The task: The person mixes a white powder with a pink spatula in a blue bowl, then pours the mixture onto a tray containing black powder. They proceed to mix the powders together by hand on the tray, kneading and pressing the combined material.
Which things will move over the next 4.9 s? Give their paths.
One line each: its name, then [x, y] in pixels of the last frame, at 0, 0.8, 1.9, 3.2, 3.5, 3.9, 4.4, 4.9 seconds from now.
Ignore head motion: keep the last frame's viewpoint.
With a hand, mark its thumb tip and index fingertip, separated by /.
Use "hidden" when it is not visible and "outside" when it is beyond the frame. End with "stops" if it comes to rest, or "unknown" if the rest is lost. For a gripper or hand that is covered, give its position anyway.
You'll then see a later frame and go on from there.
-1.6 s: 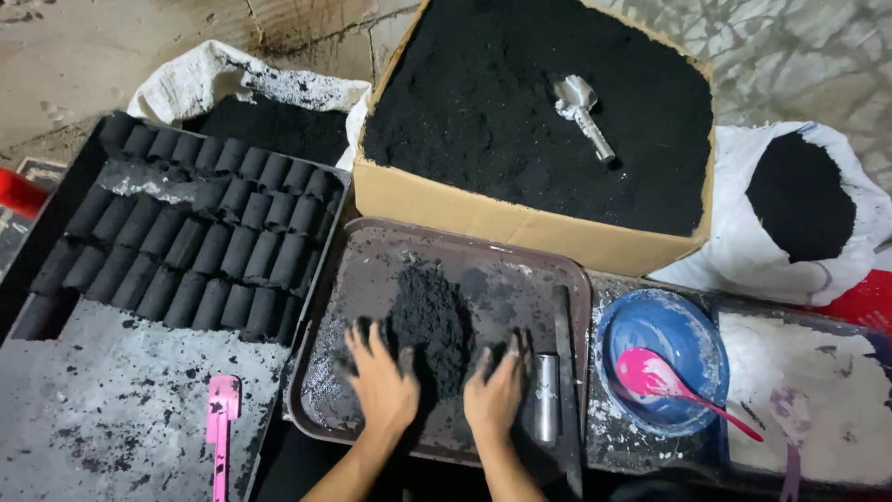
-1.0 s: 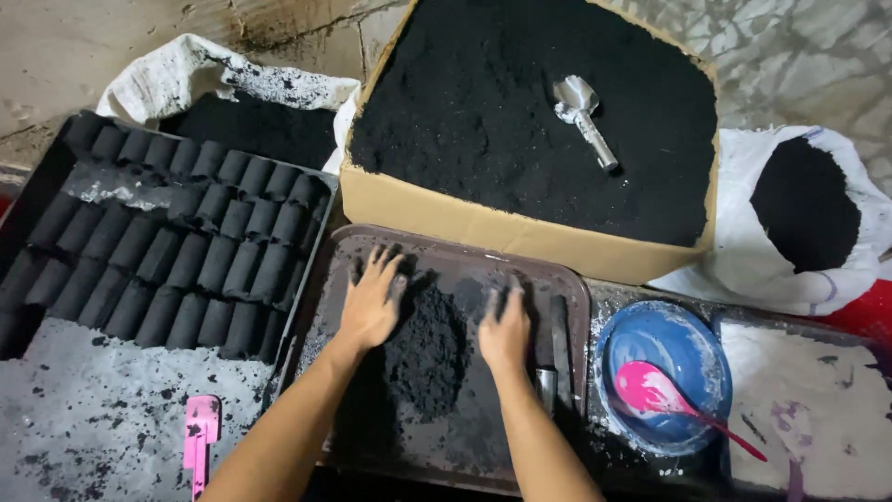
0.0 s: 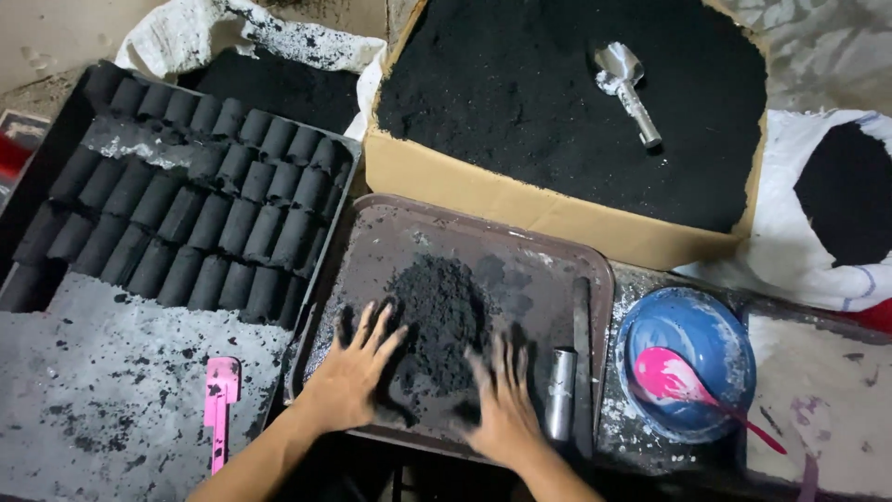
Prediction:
left hand: [411, 425]/[407, 327] [439, 428]/[428, 338] [434, 357]/[394, 297] [405, 323]/[397, 283] [409, 340]/[408, 294] [404, 342]/[404, 297] [417, 352]/[406, 299] [419, 360]/[442, 280]
right hand: [440, 427]/[470, 345] [469, 433]/[456, 367] [474, 307]/[503, 273] [446, 329]/[425, 294] [441, 340]/[427, 299] [421, 368]/[418, 291] [427, 385]/[428, 303] [460, 373]/[440, 299]

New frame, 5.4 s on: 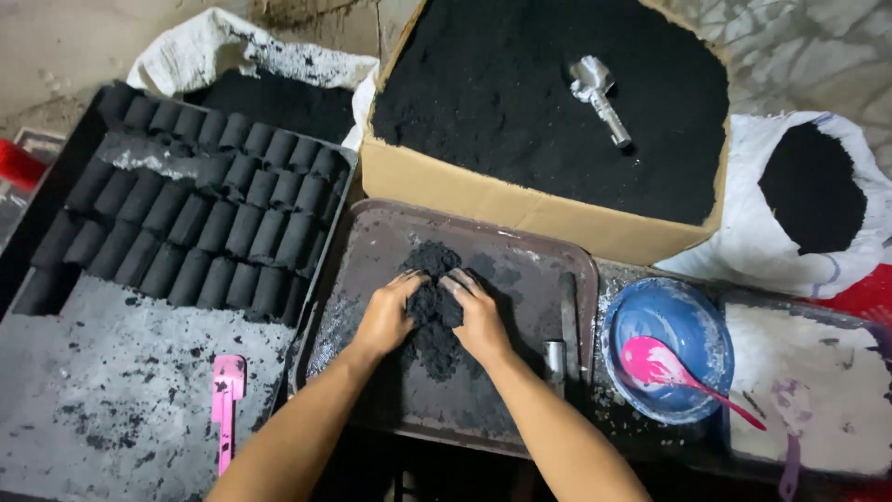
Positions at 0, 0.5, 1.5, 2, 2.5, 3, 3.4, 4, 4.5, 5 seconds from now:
mound of damp black powder mixture: [433, 307] [439, 308] [432, 298] [438, 284] [437, 280] [438, 295] [436, 297] [432, 300] stops
left hand: [417, 305]/[434, 281] [430, 335]/[430, 271] [408, 346]/[428, 293] [438, 308]/[407, 258] [449, 306]/[441, 287] [418, 298]/[421, 273] [422, 304]/[420, 288] [410, 300]/[414, 287] [401, 308]/[421, 258] [409, 313]/[409, 263]
right hand: [457, 319]/[440, 279] [452, 323]/[448, 269] [450, 343]/[441, 295] [439, 298]/[459, 269] [451, 287]/[455, 290] [450, 293]/[455, 274] [445, 305]/[448, 280] [451, 310]/[448, 289] [456, 300]/[443, 276] [432, 282]/[426, 265]

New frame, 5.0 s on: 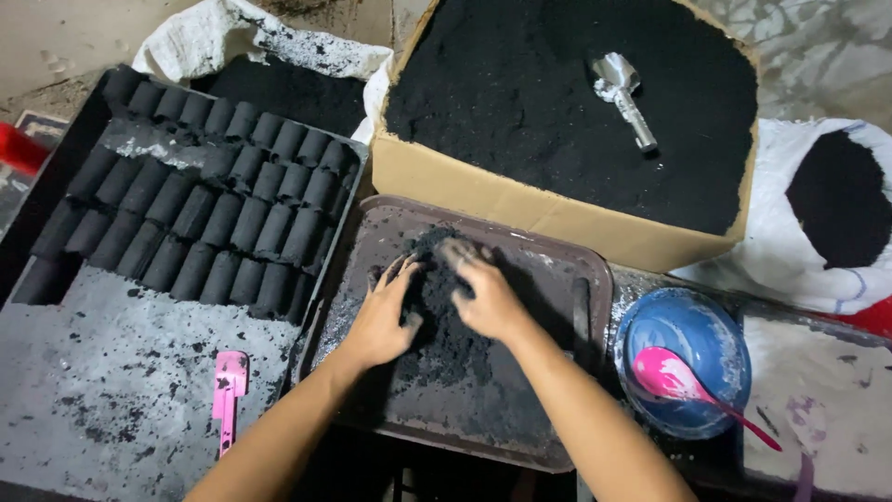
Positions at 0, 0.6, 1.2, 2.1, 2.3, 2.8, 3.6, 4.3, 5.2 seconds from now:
mound of damp black powder mixture: [439, 310] [432, 313] [438, 304] [441, 288] [445, 306] [447, 313] [449, 306] [443, 318] [445, 320]
left hand: [420, 316]/[421, 264] [434, 377]/[423, 280] [413, 311]/[425, 275] [449, 306]/[418, 262] [431, 297]/[412, 261] [431, 259]/[433, 229] [410, 277]/[404, 240] [415, 330]/[443, 283] [412, 296]/[433, 278]
right hand: [446, 285]/[439, 267] [435, 361]/[427, 286] [462, 304]/[440, 268] [456, 293]/[481, 281] [469, 283]/[486, 270] [474, 258]/[465, 257] [500, 261]/[503, 256] [458, 335]/[454, 284] [472, 311]/[463, 285]

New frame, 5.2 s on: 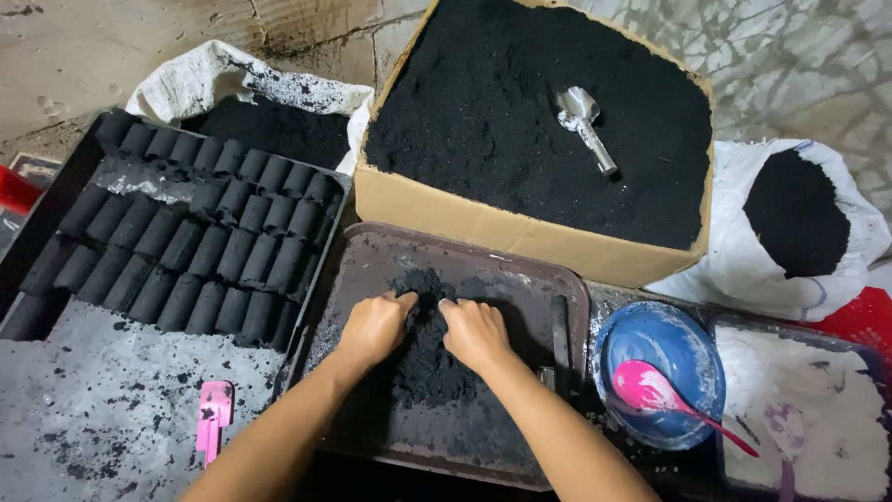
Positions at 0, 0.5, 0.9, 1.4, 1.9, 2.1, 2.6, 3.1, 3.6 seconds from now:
left hand: [395, 319]/[415, 301] [395, 328]/[412, 303] [400, 326]/[406, 317] [421, 339]/[418, 300] [410, 309]/[405, 285] [429, 275]/[429, 264] [387, 330]/[372, 309] [409, 369]/[365, 353] [382, 354]/[363, 323]
right hand: [452, 332]/[444, 307] [446, 328]/[437, 307] [446, 336]/[443, 306] [441, 343]/[433, 305] [453, 298]/[462, 283] [431, 277]/[432, 269] [473, 351]/[495, 344] [501, 354]/[528, 342] [416, 419]/[445, 359]

